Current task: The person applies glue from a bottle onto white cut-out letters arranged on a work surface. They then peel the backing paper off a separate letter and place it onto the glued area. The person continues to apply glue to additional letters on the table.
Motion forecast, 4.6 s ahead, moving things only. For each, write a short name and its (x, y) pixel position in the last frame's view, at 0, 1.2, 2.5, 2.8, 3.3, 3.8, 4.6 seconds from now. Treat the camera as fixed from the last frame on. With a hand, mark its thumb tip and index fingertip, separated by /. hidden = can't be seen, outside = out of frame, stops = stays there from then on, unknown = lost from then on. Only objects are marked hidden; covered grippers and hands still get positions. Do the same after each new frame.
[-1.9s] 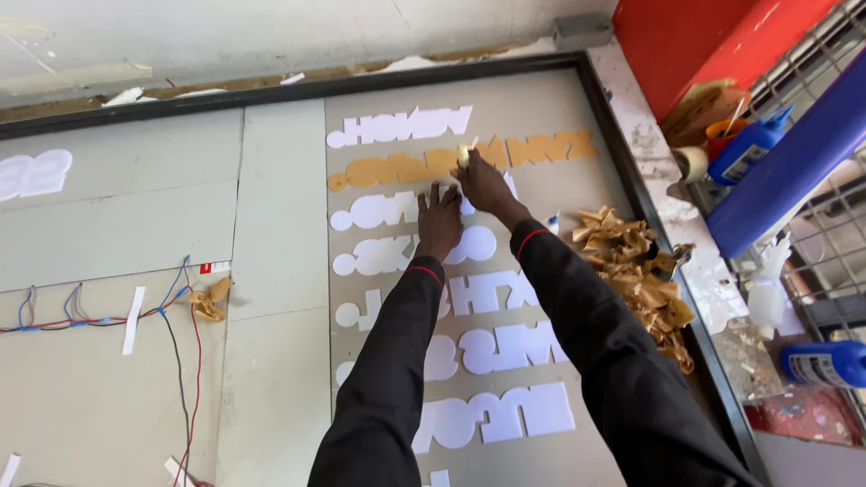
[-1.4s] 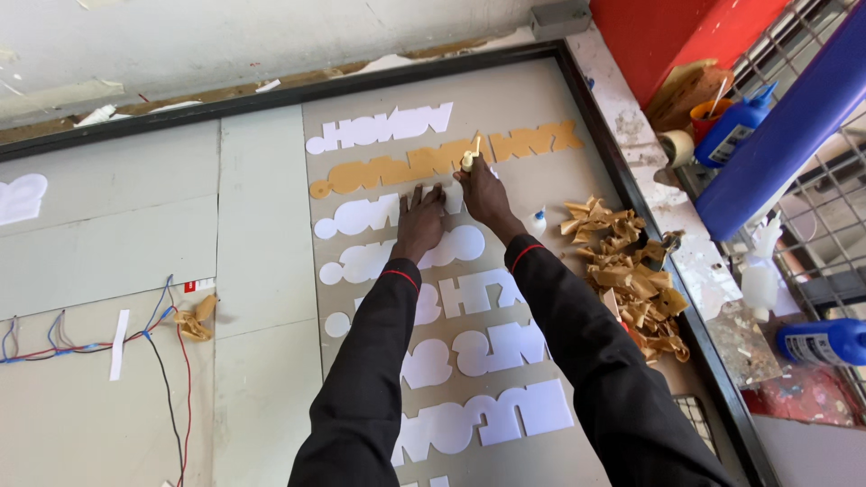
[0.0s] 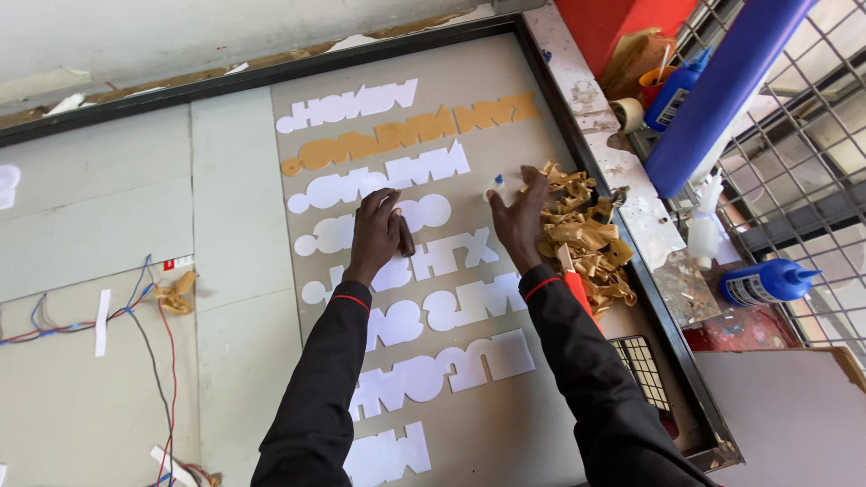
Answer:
small white glue bottle with blue nozzle: (498, 191) (520, 143) (520, 153) stops
white cut-out letter piece with brown backing: (495, 112) (506, 115) (432, 215) (372, 266) (359, 358) (367, 384) (356, 409)
left hand: (402, 209)/(406, 191) (496, 152)/(487, 120) (378, 219)/(411, 224) (407, 271)/(413, 247) (416, 337)/(417, 327) (411, 357)/(423, 328) (399, 372)/(406, 344)
right hand: (488, 196)/(526, 170) (505, 143)/(521, 135) (468, 192)/(471, 186) (424, 266)/(426, 257) (423, 320)/(423, 314) (423, 333)/(422, 327) (404, 350)/(402, 346)

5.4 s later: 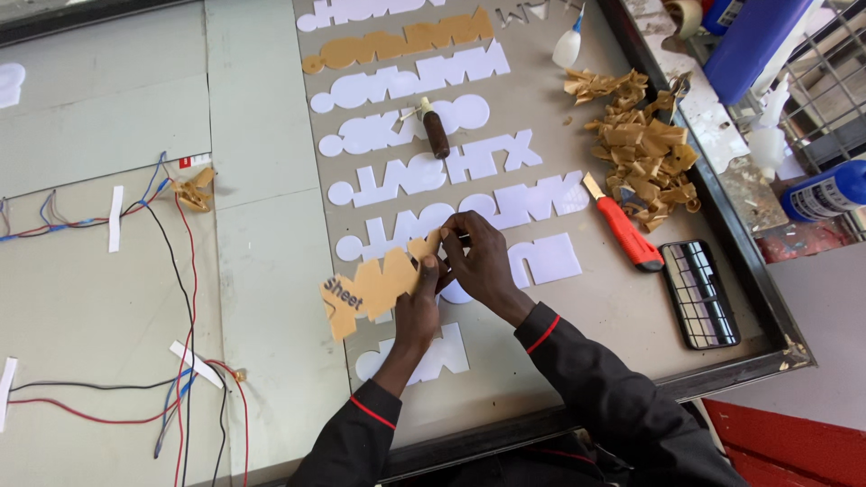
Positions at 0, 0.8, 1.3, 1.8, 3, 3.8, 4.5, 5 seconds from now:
white cut-out letter piece with brown backing: (379, 284) (392, 281) (389, 247) (396, 217) (390, 220) (427, 228) (443, 232) (371, 216)
crumpled brown backing paper: hidden hidden (425, 271) (431, 256) (419, 254) (451, 240) (533, 216) (435, 262)
left hand: (429, 258)/(443, 253) (424, 265)/(413, 226) (418, 256)/(418, 215) (389, 240)/(417, 232) (378, 246)/(437, 233) (397, 252)/(457, 266) (423, 257)/(443, 264) (350, 240)/(417, 219)
right hand: (450, 237)/(448, 234) (426, 264)/(424, 264) (428, 259)/(426, 258) (446, 245)/(444, 241) (418, 264)/(416, 261) (450, 234)/(449, 234) (549, 180)/(548, 179) (420, 262)/(415, 249)

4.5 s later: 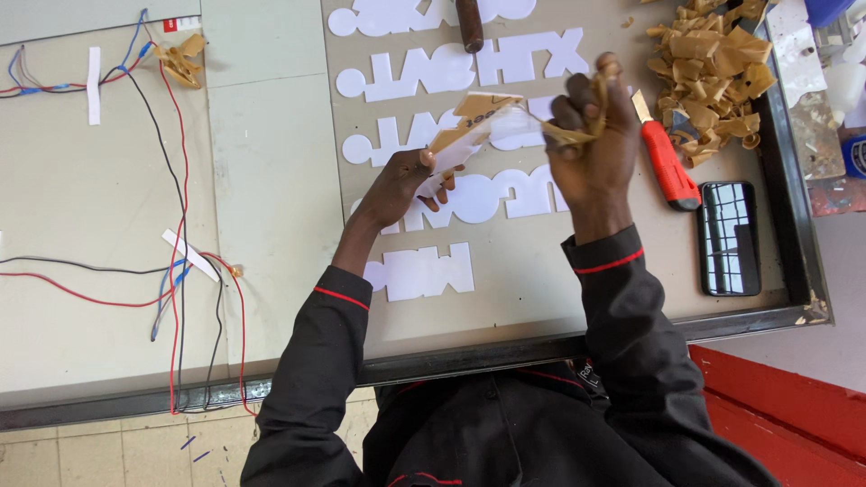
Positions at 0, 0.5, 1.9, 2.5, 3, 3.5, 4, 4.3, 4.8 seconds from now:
white cut-out letter piece with brown backing: (467, 139) (388, 107) (461, 139) (429, 140) (441, 163) (438, 177) (436, 179) (435, 178) (439, 190)
crumpled brown backing paper: (579, 124) (455, 171) (479, 189) (494, 159) (465, 185) (453, 202) (451, 203) (453, 199) (460, 184)
left hand: (442, 164)/(462, 178) (364, 131)/(440, 120) (453, 189)/(474, 171) (440, 158)/(461, 145) (458, 211)/(460, 153) (448, 222)/(465, 161) (444, 224)/(463, 172) (443, 223)/(459, 167) (456, 233)/(478, 171)
right hand: (609, 79)/(607, 78) (438, 170)/(434, 154) (485, 151)/(478, 148) (497, 151)/(505, 119) (452, 173)/(442, 174) (450, 180)/(433, 176) (444, 180)/(431, 176) (446, 178)/(431, 175) (451, 181)/(448, 180)

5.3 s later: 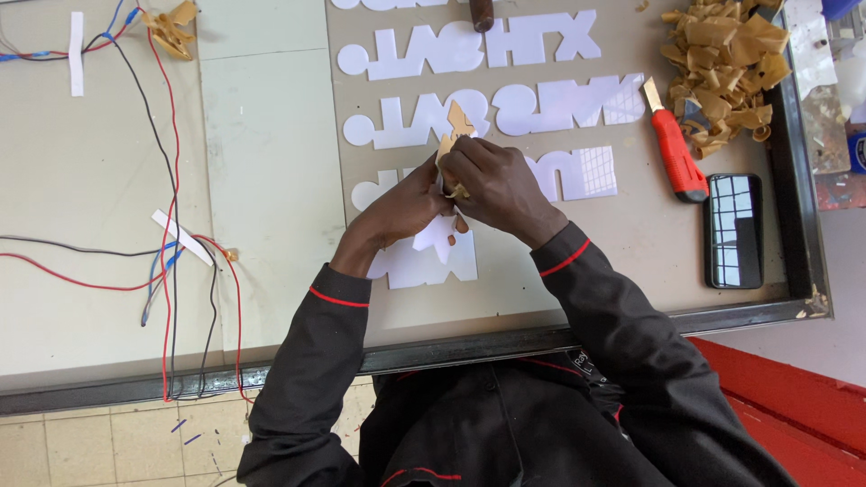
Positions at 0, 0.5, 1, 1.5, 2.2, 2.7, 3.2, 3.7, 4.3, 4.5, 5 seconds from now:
white cut-out letter piece with brown backing: (445, 173) (447, 177) (443, 168) (449, 157) (436, 142) (452, 139) (445, 135) (439, 126) (462, 151) (455, 154) (398, 128)
crumpled brown backing paper: (459, 189) (481, 159) (486, 192) (505, 174) (484, 159) (494, 160) (485, 165) (490, 167) (505, 152) (500, 150) (533, 148)
left hand: (454, 219)/(471, 168) (462, 213)/(480, 169) (452, 192)/(457, 134) (446, 173)/(458, 144) (437, 157)/(437, 122) (448, 156)/(457, 114) (448, 159)/(445, 126) (442, 155)/(439, 130) (463, 177)/(466, 145) (463, 179)/(470, 142) (356, 107)/(412, 98)
right hand: (457, 181)/(450, 179) (447, 163)/(450, 147) (474, 130)/(470, 138) (514, 111)/(512, 123) (491, 111)/(471, 119) (492, 116)/(491, 125) (484, 132)/(487, 112) (459, 146)/(463, 152) (480, 124)/(477, 121) (478, 129)/(476, 131) (546, 117)/(538, 116)

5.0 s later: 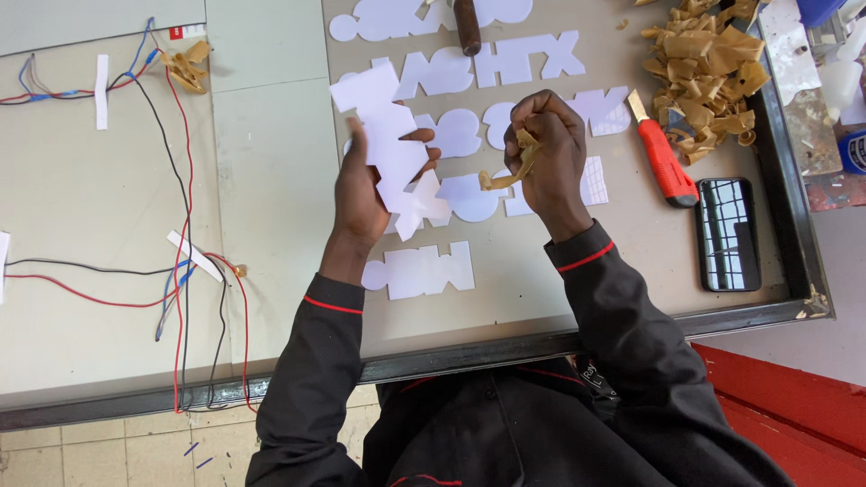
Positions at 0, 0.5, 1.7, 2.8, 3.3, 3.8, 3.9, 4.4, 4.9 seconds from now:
white cut-out letter piece with brown backing: (392, 146) (395, 141) (453, 178) (470, 163) stops
crumpled brown backing paper: (520, 160) (453, 194) (526, 155) (521, 164) stops
left hand: (352, 129)/(405, 118) (406, 136)/(347, 108) (441, 189)/(472, 133) (460, 210)/(477, 141) (458, 208)/(475, 140) (455, 207)/(475, 141) (454, 209)/(473, 142) (451, 202)/(470, 138) (455, 208)/(470, 141)
right hand: (531, 130)/(522, 130) (417, 184)/(414, 178) (494, 129)/(491, 122) (496, 140)/(494, 135) (493, 140)/(493, 136) (491, 141)/(496, 138) (492, 141)/(495, 138) (487, 142)/(490, 138) (489, 142)/(488, 140)

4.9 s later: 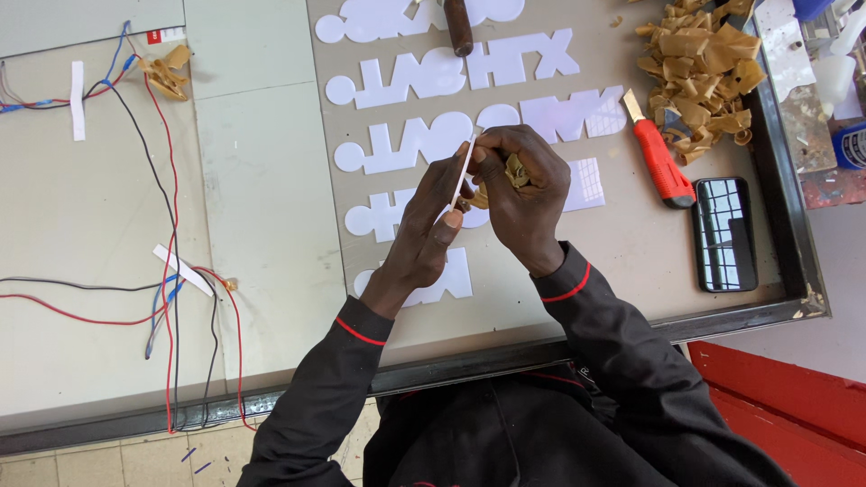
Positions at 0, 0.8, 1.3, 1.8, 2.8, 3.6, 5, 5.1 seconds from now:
white cut-out letter piece with brown backing: (461, 179) (459, 176) (441, 196) (428, 189) (403, 183) (390, 176) (418, 166) (422, 165)
crumpled brown backing paper: (513, 172) (508, 164) (492, 168) (482, 167) (433, 171) (452, 190) (447, 210) (446, 203)
left hand: (451, 221)/(464, 151) (447, 212)/(465, 148) (433, 186)/(464, 148) (394, 170)/(420, 159) (385, 151)/(392, 145) (364, 147)/(372, 135) (397, 159)/(414, 108) (402, 164)/(430, 123)
right hand: (484, 151)/(483, 150) (491, 143)/(487, 146) (460, 151)/(464, 142) (458, 162)/(454, 164) (442, 165)/(424, 154) (443, 166)/(437, 166) (423, 198)/(418, 198) (416, 191)/(415, 192)

